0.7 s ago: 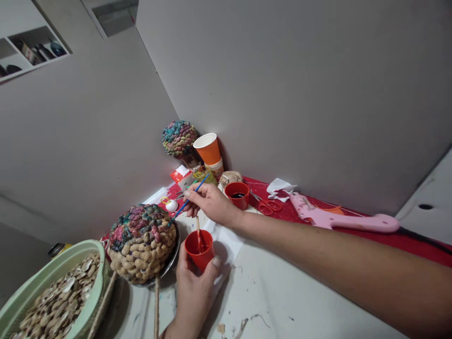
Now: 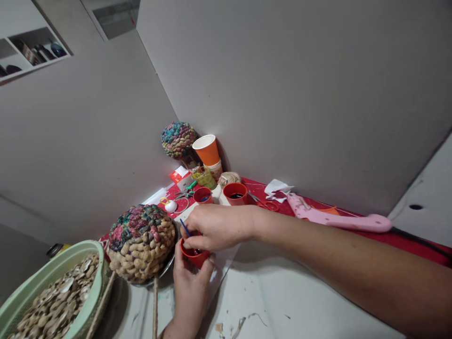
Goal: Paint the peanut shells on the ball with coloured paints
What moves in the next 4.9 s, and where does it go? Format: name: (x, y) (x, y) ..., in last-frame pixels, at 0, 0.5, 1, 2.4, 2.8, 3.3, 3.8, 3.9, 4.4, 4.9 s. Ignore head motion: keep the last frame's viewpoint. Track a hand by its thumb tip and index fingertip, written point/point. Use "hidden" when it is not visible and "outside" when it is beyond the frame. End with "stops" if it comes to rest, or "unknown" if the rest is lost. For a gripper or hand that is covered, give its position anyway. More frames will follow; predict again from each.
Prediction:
small red paint cup: (195, 255) (191, 247) (187, 246) (195, 248) stops
blue paintbrush: (186, 231) (190, 211) (189, 198) stops
left hand: (209, 252)/(194, 240) (204, 249)/(190, 237) (199, 248)/(188, 239) (210, 252)/(198, 239) stops
right hand: (188, 244)/(201, 248) (179, 209)/(187, 214) (179, 195)/(188, 201) (179, 194)/(185, 201) (177, 195)/(184, 202) (181, 196)/(188, 201) (183, 193)/(188, 199) stops

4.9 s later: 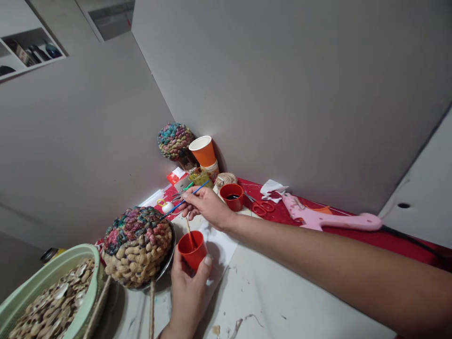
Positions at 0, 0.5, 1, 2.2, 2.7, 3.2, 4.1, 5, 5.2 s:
small red paint cup: (193, 250) (192, 249) (192, 249) (193, 249) (194, 249) (194, 249) (192, 260) stops
blue paintbrush: (184, 202) (185, 201) (186, 198) (186, 203) (184, 202) (187, 199) (185, 227) (189, 241) (190, 241)
thin wooden stirring stick: (189, 233) (189, 232) (189, 232) (190, 232) (191, 233) (192, 232) (184, 240) stops
left hand: (206, 253)/(195, 240) (206, 253)/(195, 240) (206, 253)/(195, 240) (206, 253)/(195, 240) (208, 253)/(199, 243) (208, 253)/(199, 241) (203, 267)/(188, 245) stops
right hand: (178, 194)/(184, 200) (180, 196)/(184, 199) (180, 195)/(183, 198) (180, 200)/(182, 203) (174, 200)/(178, 204) (177, 198)/(184, 202) (172, 223)/(188, 233) (181, 242)/(192, 250) (181, 246)/(192, 253)

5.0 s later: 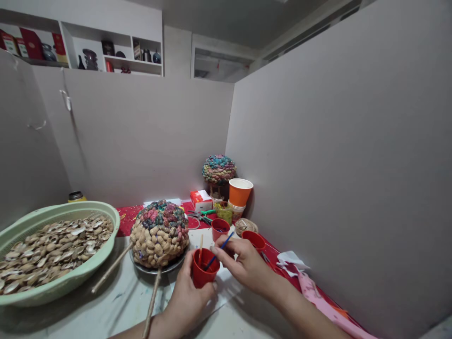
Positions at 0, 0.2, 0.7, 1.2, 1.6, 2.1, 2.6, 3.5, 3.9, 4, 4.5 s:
blue paintbrush: (219, 250) (218, 252) (230, 240) (220, 254) (219, 253) (229, 240) (233, 232) (198, 231) (187, 228) (187, 227) (188, 231)
thin wooden stirring stick: (201, 250) (201, 249) (202, 248) (203, 250) (207, 260) (207, 251) (205, 251) (207, 256) hidden hidden hidden
left hand: (213, 284)/(208, 254) (212, 284)/(207, 253) (215, 282)/(206, 253) (211, 287)/(207, 252) (215, 286)/(210, 253) (215, 279)/(205, 254) (213, 275)/(202, 253) (217, 282)/(208, 260) (217, 283)/(210, 263) (216, 283)/(211, 263) (221, 280)/(211, 263)
right hand: (213, 247)/(217, 260) (210, 250)/(214, 262) (225, 230)/(227, 240) (211, 254)/(216, 269) (211, 251)/(214, 265) (225, 226)/(227, 240) (235, 219)/(234, 229) (189, 227)/(190, 229) (177, 224)/(180, 227) (178, 223)/(181, 226) (180, 226)/(182, 229)

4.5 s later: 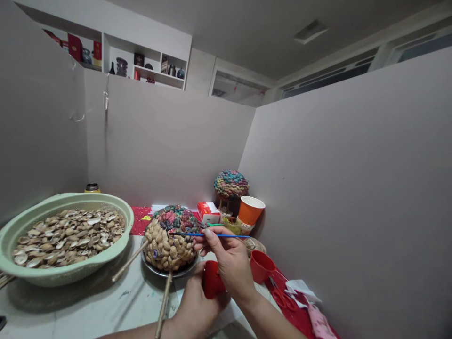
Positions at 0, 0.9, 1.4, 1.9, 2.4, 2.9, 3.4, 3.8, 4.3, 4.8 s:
blue paintbrush: (211, 235) (211, 239) (215, 240) (221, 239) (227, 244) (229, 252) (224, 253) (224, 262) (227, 264) (225, 268)
left hand: (233, 293)/(224, 274) (230, 296)/(223, 271) (230, 297)/(222, 270) (228, 298)/(222, 273) (227, 298)/(222, 273) (230, 295)/(223, 269) (234, 293)/(224, 264) (232, 291)/(224, 268) stops
right hand: (206, 229)/(203, 233) (202, 234)/(199, 235) (204, 236)/(200, 237) (210, 234)/(206, 236) (216, 240)/(212, 241) (216, 246)/(212, 247) (213, 250)/(207, 245) (214, 259)/(206, 253) (219, 263)/(210, 258) (216, 268)/(205, 260)

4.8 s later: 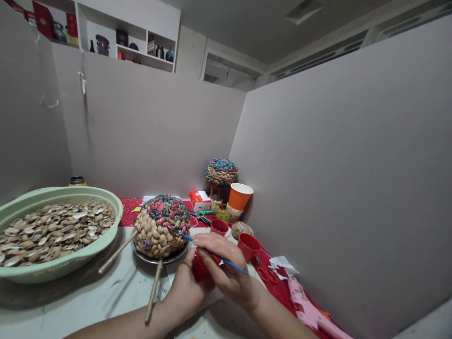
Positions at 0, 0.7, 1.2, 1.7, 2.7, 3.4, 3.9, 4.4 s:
blue paintbrush: (210, 252) (213, 257) (202, 255) (201, 266) (197, 267) (195, 264) (203, 266) (208, 270)
right hand: (203, 252)/(191, 246) (205, 255)/(193, 251) (200, 256)/(185, 249) (197, 267)/(182, 255) (192, 270)/(179, 258) (192, 267)/(178, 253) (197, 267)/(184, 254) (202, 270)/(189, 261)

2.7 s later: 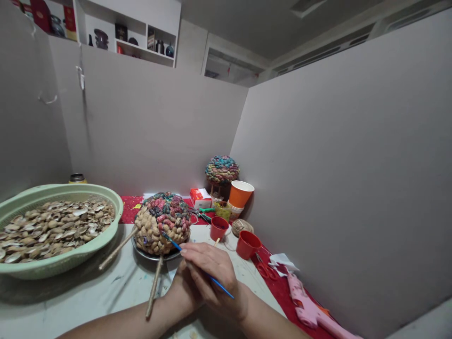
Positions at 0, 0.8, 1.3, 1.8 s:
blue paintbrush: (198, 264) (196, 261) (204, 263) (209, 267)
left hand: (202, 254)/(204, 237) (202, 252)/(204, 232) (215, 246)/(210, 237) (197, 238)/(194, 232)
right hand: (193, 266)/(179, 255) (192, 264)/(179, 250) (198, 264)/(184, 251) (202, 267)/(190, 258)

